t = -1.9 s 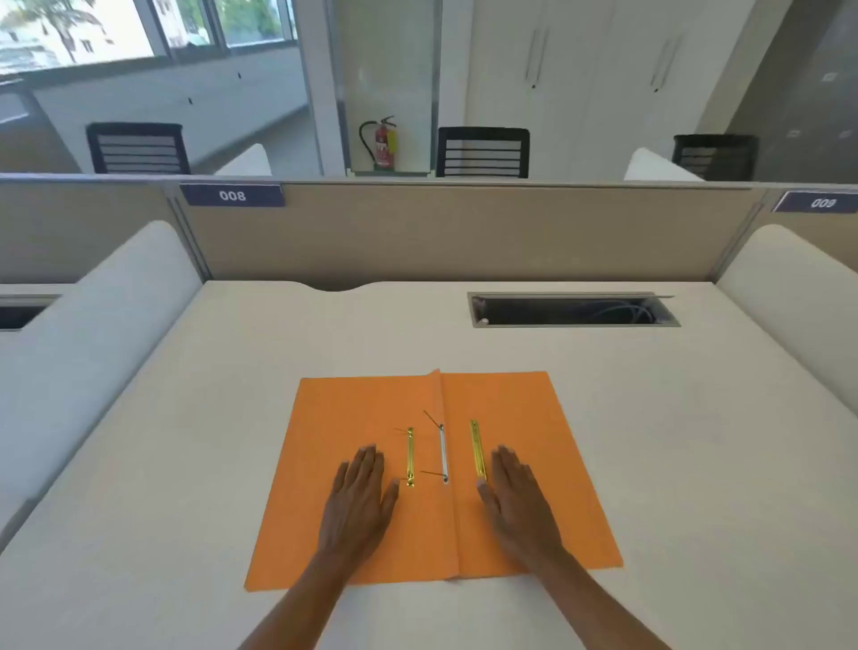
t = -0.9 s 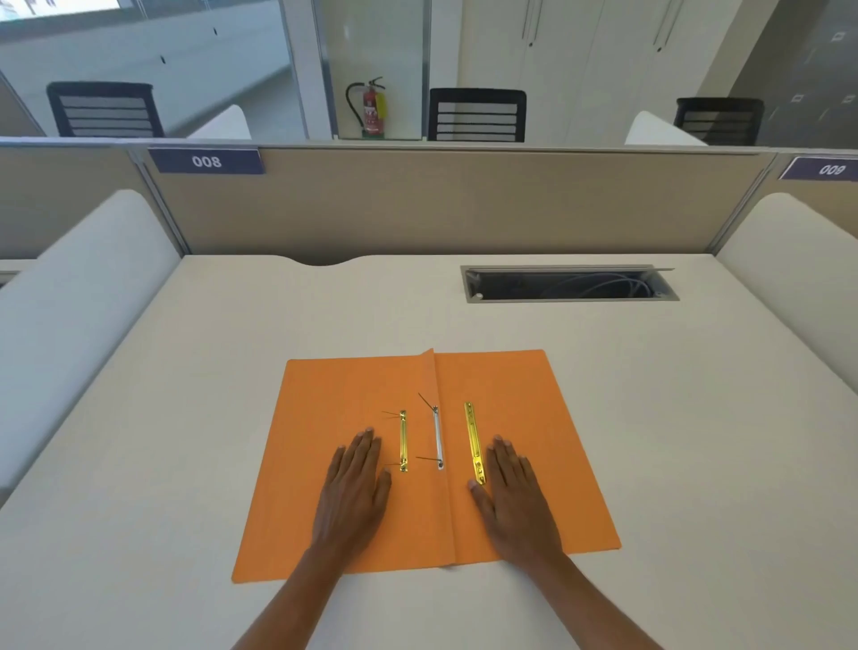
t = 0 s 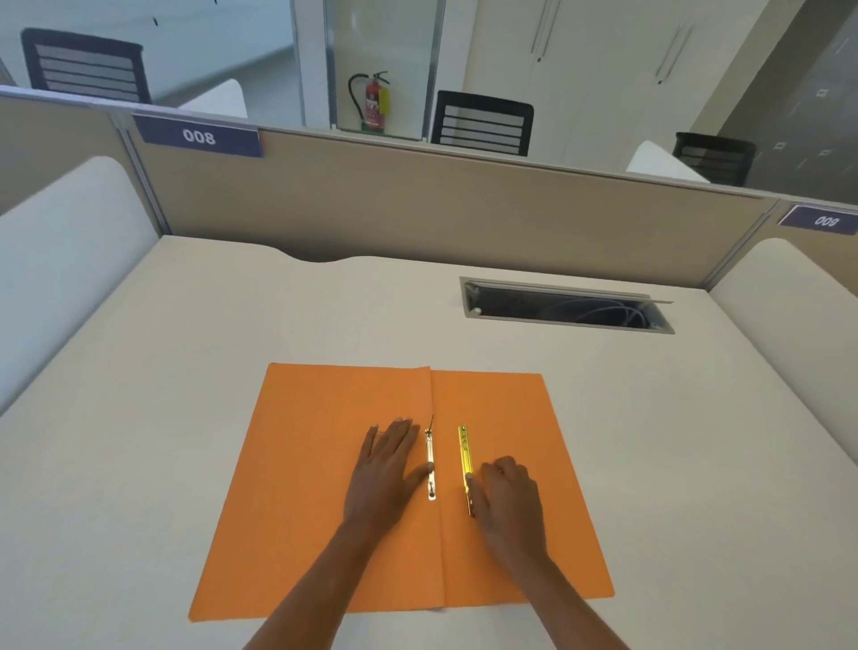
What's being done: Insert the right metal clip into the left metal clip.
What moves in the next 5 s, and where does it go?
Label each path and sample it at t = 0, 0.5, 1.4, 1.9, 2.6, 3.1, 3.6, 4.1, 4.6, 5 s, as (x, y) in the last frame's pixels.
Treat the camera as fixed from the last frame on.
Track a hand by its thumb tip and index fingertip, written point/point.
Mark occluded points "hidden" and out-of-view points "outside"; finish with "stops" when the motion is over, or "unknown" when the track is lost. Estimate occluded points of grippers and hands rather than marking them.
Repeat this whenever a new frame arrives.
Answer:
gold metal clip bar: (466, 469) (462, 469) (457, 471) (458, 451) (440, 448) (439, 459) (434, 462) (435, 460) (435, 457) (437, 453)
left hand: (430, 463)/(416, 424) (428, 460)/(426, 424) (429, 459)/(428, 425) (429, 459)/(427, 421) (429, 459)/(428, 425) (430, 460)/(427, 426) (422, 479)/(424, 480) (432, 484)/(436, 491) (428, 474)/(431, 487) (427, 477)/(433, 487)
right hand: (472, 475)/(479, 477) (464, 463)/(472, 454) (466, 490)/(481, 479) (459, 471)/(456, 472) (444, 457)/(438, 469) (443, 466)/(440, 478) (435, 473)/(435, 484) (436, 469)/(437, 479) (435, 467)/(437, 472) (437, 463)/(440, 469)

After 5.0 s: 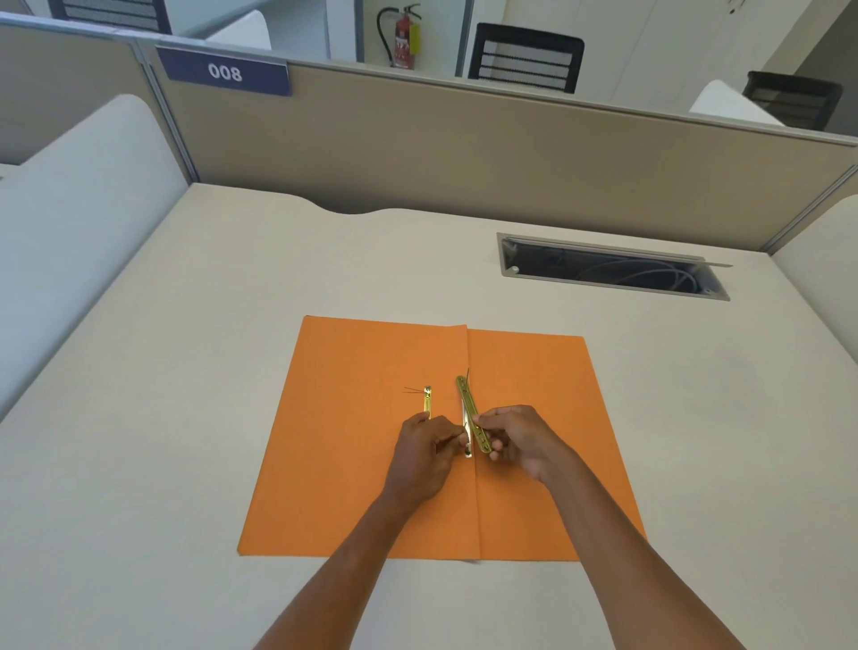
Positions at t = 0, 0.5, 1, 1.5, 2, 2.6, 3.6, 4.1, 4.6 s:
left hand: (462, 436)/(467, 447) (458, 441)/(470, 448) (460, 437)/(469, 444) (457, 436)/(469, 440) (459, 434)/(471, 439) (446, 443)/(455, 435) (472, 465)/(467, 414) (466, 462)/(466, 414) (463, 461)/(466, 416)
right hand: (472, 424)/(474, 429) (467, 415)/(469, 422) (465, 415)/(465, 422) (467, 415)/(468, 423) (463, 413)/(463, 422) (460, 426)/(469, 432) (461, 432)/(483, 433) (472, 455)/(476, 453) (476, 459)/(471, 466)

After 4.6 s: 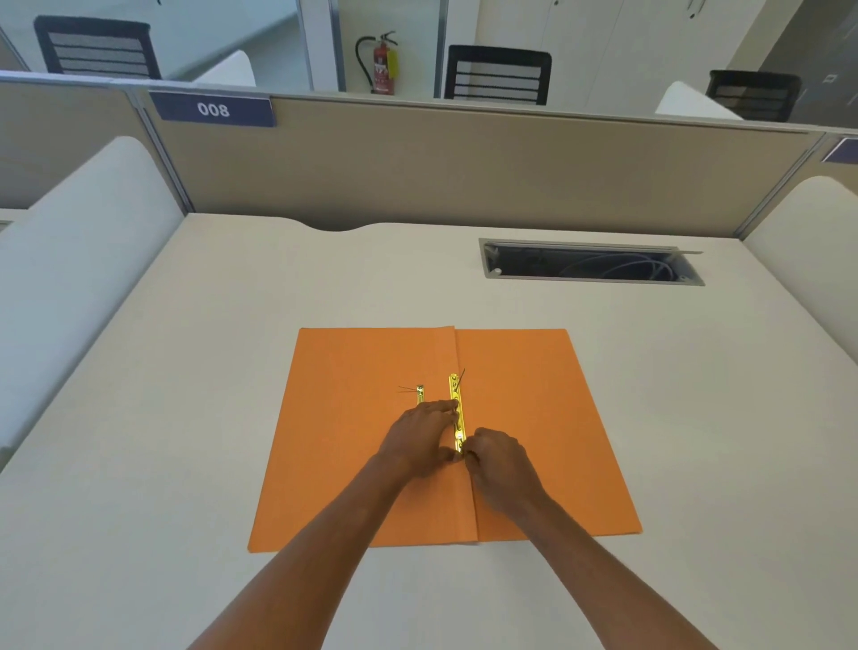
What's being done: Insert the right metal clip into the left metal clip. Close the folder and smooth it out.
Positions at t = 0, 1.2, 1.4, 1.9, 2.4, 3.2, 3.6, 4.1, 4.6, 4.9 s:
left hand: (457, 451)/(457, 410) (454, 453)/(457, 413) (454, 450)/(457, 413) (462, 440)/(453, 419) (463, 440)/(451, 423) (465, 440)/(455, 422) (465, 442)/(457, 424) (465, 443)/(459, 424) (464, 442)/(461, 421) (367, 439)/(349, 423)
right hand: (469, 448)/(465, 456) (477, 465)/(468, 470) (472, 445)/(482, 465) (459, 382)/(462, 390) (458, 378)/(464, 384) (447, 378)/(456, 374) (451, 374)/(459, 374) (487, 366)/(493, 379) (498, 430)/(508, 394) (498, 432)/(509, 396)

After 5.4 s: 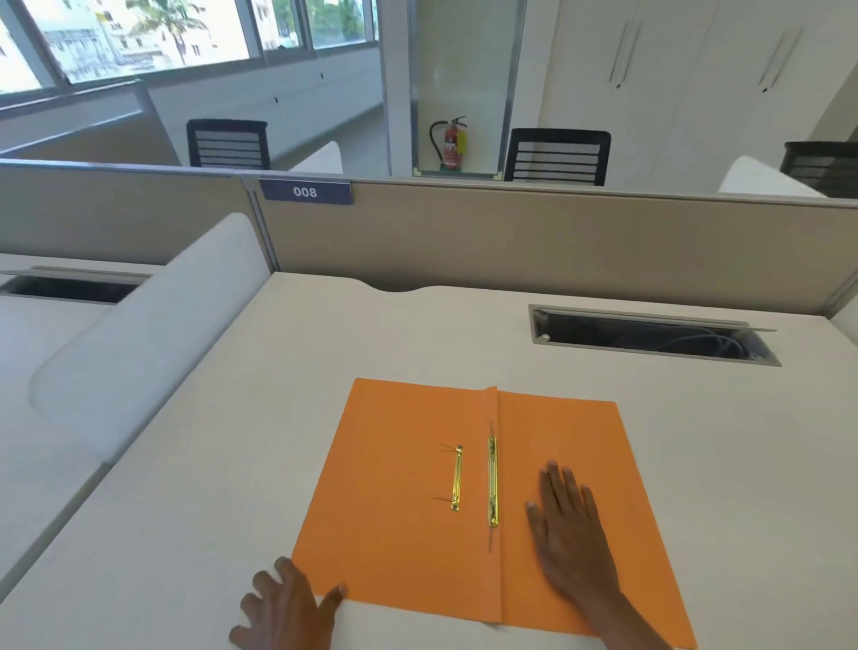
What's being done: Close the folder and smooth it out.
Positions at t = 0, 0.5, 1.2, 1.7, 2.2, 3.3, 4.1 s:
orange paper folder: (485, 499) (485, 499) (507, 496) (574, 486) (572, 501) (548, 449) (464, 407)
left hand: (348, 567)/(283, 567) (350, 572)/(285, 555) (405, 483)/(387, 445) (529, 505)/(529, 494) (518, 523)/(485, 475) (474, 463)/(474, 447) (393, 400)/(394, 394)

